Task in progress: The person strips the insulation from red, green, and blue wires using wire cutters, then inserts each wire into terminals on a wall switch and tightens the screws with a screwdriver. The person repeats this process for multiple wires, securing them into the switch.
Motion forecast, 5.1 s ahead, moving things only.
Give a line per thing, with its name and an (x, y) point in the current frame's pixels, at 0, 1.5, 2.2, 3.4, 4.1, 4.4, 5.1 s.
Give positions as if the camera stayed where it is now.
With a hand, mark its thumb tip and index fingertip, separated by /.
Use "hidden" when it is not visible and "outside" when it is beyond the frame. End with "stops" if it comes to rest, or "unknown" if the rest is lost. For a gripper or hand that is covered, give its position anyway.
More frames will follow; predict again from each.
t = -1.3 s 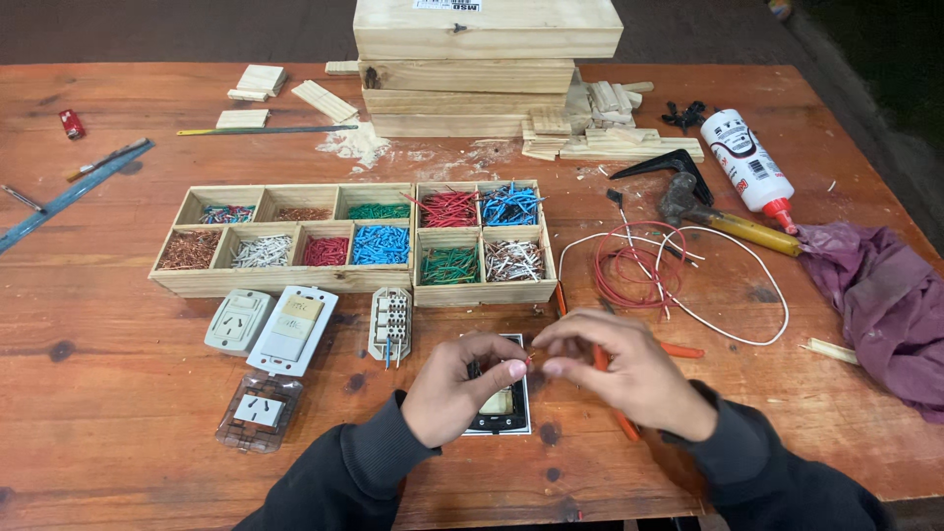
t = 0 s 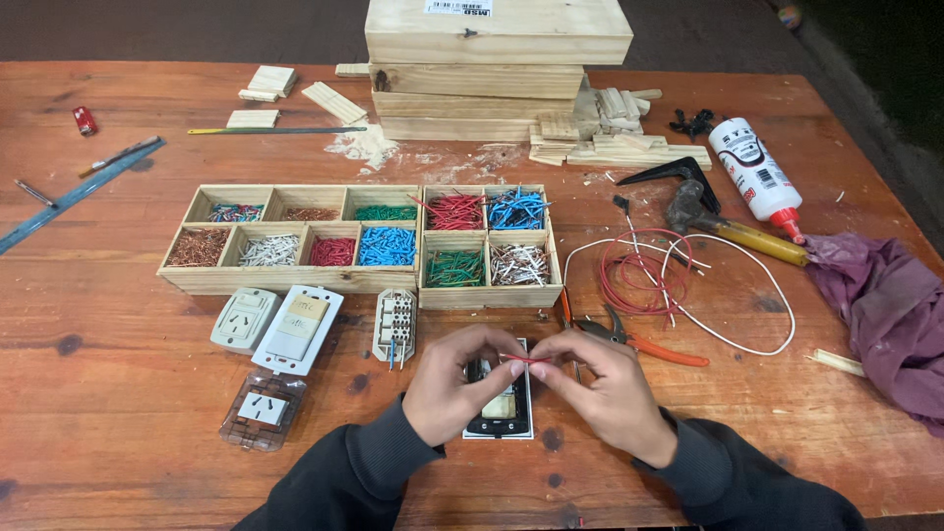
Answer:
black and white wall switch: (499, 397) (498, 375) (498, 376) (497, 375) (497, 379) stops
left hand: (523, 362)/(523, 357) (499, 391)/(502, 360) (497, 391)/(503, 359) (495, 389)/(499, 358) (500, 389)/(503, 358) stops
right hand: (533, 367)/(534, 359) (529, 375)/(525, 364) (525, 373)/(521, 362) (513, 373)/(518, 360) (506, 368)/(522, 368) (506, 368)/(510, 355) (501, 363)/(509, 364)

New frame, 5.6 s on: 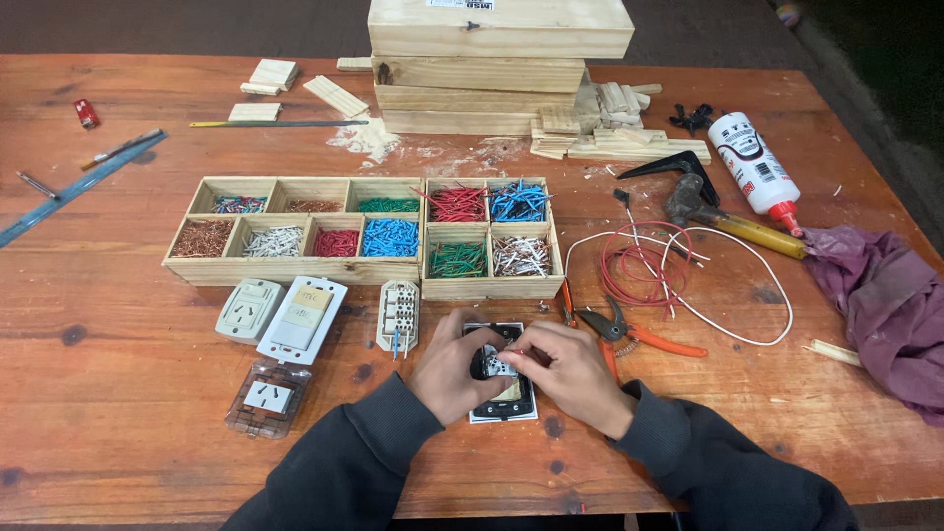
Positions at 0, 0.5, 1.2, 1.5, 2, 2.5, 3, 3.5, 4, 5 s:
black and white wall switch: (500, 373) (499, 365) (484, 364) (482, 358) (484, 341) (484, 348) stops
short red wire piece: (515, 350) (511, 343) (491, 327) (484, 328) (485, 315) hidden hidden hidden hidden hidden
orange-handled screwdriver: (569, 313) (569, 313) (568, 335) (549, 330) (569, 318) (570, 317) (563, 321) (563, 327) (554, 323) (560, 329)
left hand: (507, 383)/(500, 350) (505, 373)/(501, 340) (487, 366)/(494, 330) (482, 359)/(491, 326) (487, 342)/(496, 317) (481, 330)/(494, 314) (476, 327)/(492, 319) stops
right hand: (505, 354)/(515, 359) (536, 363)/(528, 332) (574, 326)/(557, 321) (565, 335)/(550, 330) (585, 341)/(567, 314) (602, 323)/(584, 302) (591, 325)/(575, 310) (584, 321)/(573, 319) (589, 327)/(576, 313) (585, 327)/(582, 337)

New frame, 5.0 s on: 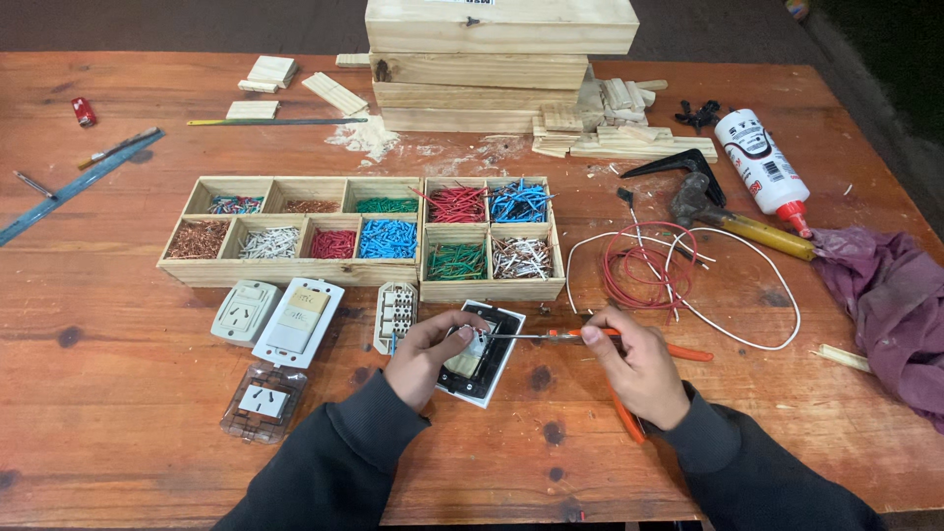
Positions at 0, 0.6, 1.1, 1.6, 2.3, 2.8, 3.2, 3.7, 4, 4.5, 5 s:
left hand: (470, 330)/(486, 322) (471, 343)/(491, 344) (473, 338)/(489, 341) (471, 332)/(487, 323) (477, 325)/(486, 340) stops
right hand: (587, 330)/(584, 341) (609, 365)/(604, 338) (602, 352)/(595, 327) (591, 329)/(578, 319) (591, 338)/(574, 322) (590, 332)/(577, 316) (589, 333)/(570, 317) (586, 325)/(583, 344) (589, 330)/(572, 322) stops

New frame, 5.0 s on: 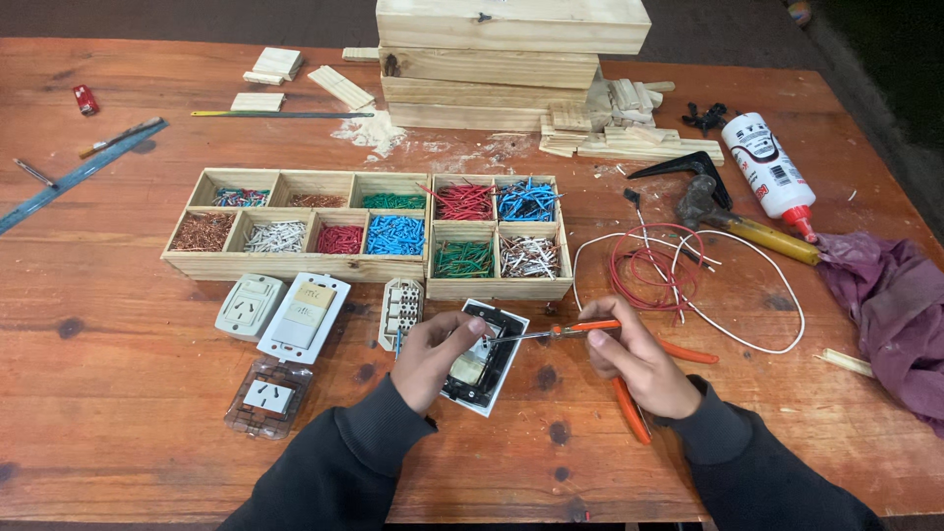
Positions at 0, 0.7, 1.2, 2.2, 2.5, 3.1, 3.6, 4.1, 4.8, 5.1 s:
right hand: (595, 333)/(580, 316) (605, 323)/(595, 326) (597, 318)/(584, 324) (592, 327)/(589, 344) (592, 337)/(581, 318) (593, 325)/(589, 325) (593, 325)/(592, 341) (597, 319)/(589, 339) (596, 337)/(582, 318) (592, 319)/(597, 345)

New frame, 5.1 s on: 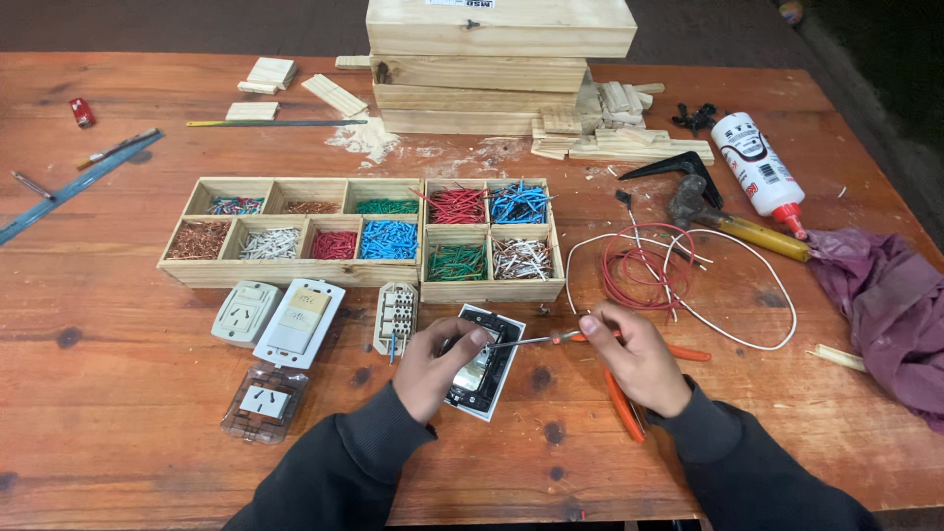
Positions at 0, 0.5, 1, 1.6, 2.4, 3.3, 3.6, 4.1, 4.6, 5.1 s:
black and white wall switch: (481, 363) (481, 364) (486, 366) (474, 355) (477, 355) (502, 384) stops
short red wire piece: hidden hidden hidden hidden (482, 328) (523, 381) stops
orange-handled screwdriver: (556, 339) (555, 338) (560, 346) (554, 336) (596, 319) (551, 332) (543, 333) (536, 326) stops
left hand: (485, 334)/(490, 339) (483, 332)/(490, 342) (491, 342)/(494, 344) (475, 324)/(487, 330) (457, 309)/(491, 327) (514, 400)/(516, 371) (514, 400)/(511, 375) (478, 331)/(494, 329) (466, 324)/(485, 330) (462, 320)/(484, 330)
right hand: (585, 319)/(590, 344) (586, 329)/(572, 329) (588, 320)/(583, 352) (586, 326)/(576, 341) (618, 298)/(609, 318) (557, 346)/(571, 331) (557, 346)/(564, 334) (515, 302)/(526, 298) (467, 271)/(481, 275) (465, 282)/(464, 263)

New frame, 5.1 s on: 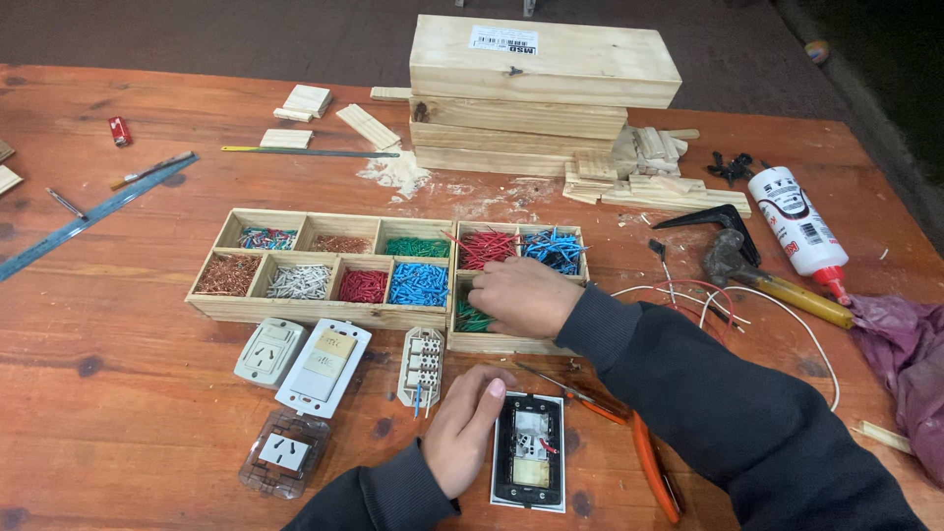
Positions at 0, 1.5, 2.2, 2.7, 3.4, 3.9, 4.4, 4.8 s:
short green wire piece: hidden hidden hidden (495, 295) (506, 290) (506, 295) (510, 338) (515, 402)
left hand: (494, 380)/(514, 388) (493, 382)/(515, 389) (489, 379)/(511, 387) (490, 378)/(511, 386) (489, 378)/(512, 386) (489, 378)/(510, 386) (491, 377)/(507, 368) (522, 416)/(524, 435)
right hand: (492, 330)/(492, 310) (490, 332)/(486, 325) (488, 328)/(488, 325) (498, 295)/(495, 291) (502, 286)/(494, 280) (504, 292)/(498, 286) (507, 328)/(499, 332) (525, 410)/(518, 406)

